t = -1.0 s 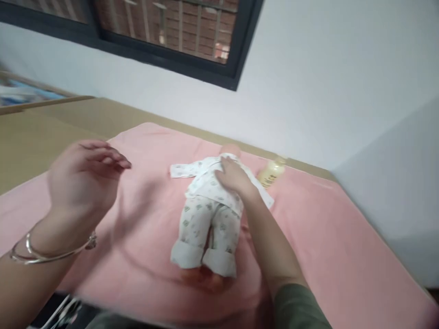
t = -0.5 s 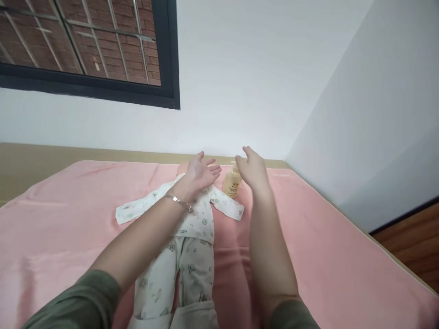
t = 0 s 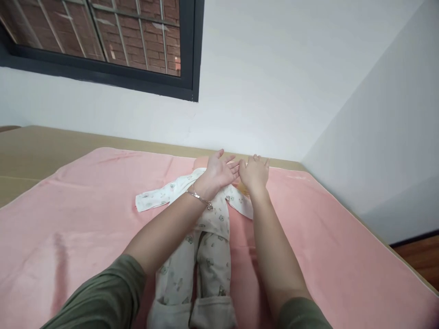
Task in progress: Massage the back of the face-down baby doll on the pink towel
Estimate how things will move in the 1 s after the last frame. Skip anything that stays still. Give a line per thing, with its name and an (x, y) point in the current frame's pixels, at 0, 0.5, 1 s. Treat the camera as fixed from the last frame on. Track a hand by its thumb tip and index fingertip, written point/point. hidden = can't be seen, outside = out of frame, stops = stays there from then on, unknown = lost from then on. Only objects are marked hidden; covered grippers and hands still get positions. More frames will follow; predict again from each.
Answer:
left hand: (225, 151)/(234, 155) (183, 148)/(197, 144) (138, 131)/(163, 120)

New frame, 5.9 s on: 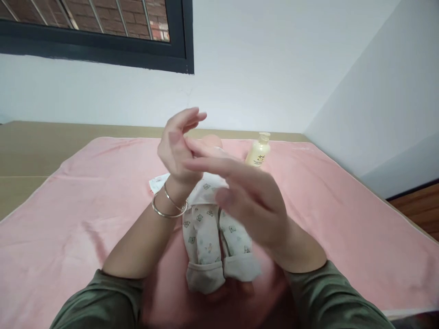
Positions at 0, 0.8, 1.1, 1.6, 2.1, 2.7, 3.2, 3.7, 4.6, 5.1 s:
left hand: (179, 119)/(195, 114) (201, 155)/(206, 159) (200, 156)/(205, 157) (196, 155)/(201, 158) (197, 157)/(202, 157) (197, 157)/(202, 157) (196, 158)/(202, 157) (204, 157)/(208, 159) (215, 167)/(216, 161) (211, 160)/(210, 160)
right hand: (210, 185)/(175, 150) (209, 160)/(203, 153) (208, 167)/(201, 157) (204, 175)/(197, 164) (204, 173)/(199, 160) (207, 165)/(205, 153) (204, 170)/(199, 159) (212, 166)/(213, 157) (218, 155)/(222, 156) (216, 157)/(219, 160)

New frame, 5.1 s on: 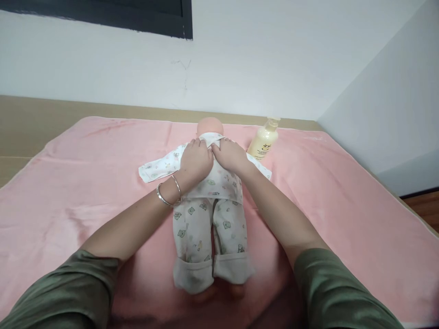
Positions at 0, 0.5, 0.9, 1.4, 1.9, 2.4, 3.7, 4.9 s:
right hand: (214, 144)/(218, 148) (214, 151)/(214, 150) (212, 141)/(218, 139) (212, 140)/(215, 140) (211, 140)/(216, 140) (212, 147)/(216, 144) (213, 148)/(218, 146) (209, 143)/(215, 138)

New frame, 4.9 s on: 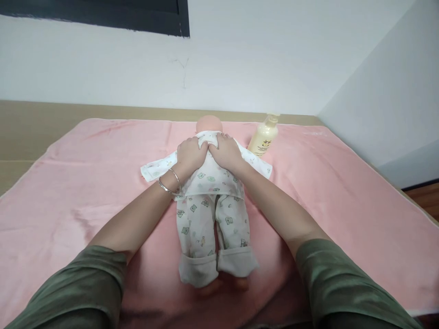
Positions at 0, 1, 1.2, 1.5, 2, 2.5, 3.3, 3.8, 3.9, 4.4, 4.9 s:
left hand: (204, 141)/(200, 145) (206, 146)/(207, 145) (203, 142)/(204, 146) (208, 148)/(206, 146) (205, 142)/(202, 145) (207, 148)/(208, 145) (204, 142)/(202, 144) (205, 142)/(204, 138) stops
right hand: (209, 142)/(215, 136) (211, 141)/(216, 138) (211, 147)/(214, 146) (213, 141)/(216, 141) unknown

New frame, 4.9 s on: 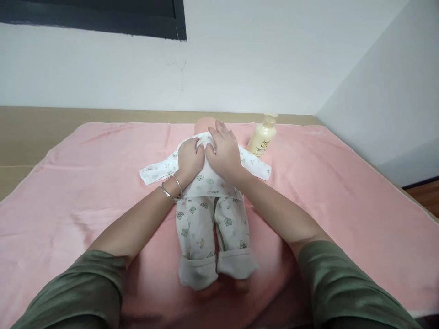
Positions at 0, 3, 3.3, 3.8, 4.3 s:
right hand: (210, 144)/(206, 131) (315, 322)/(324, 309) outside outside outside

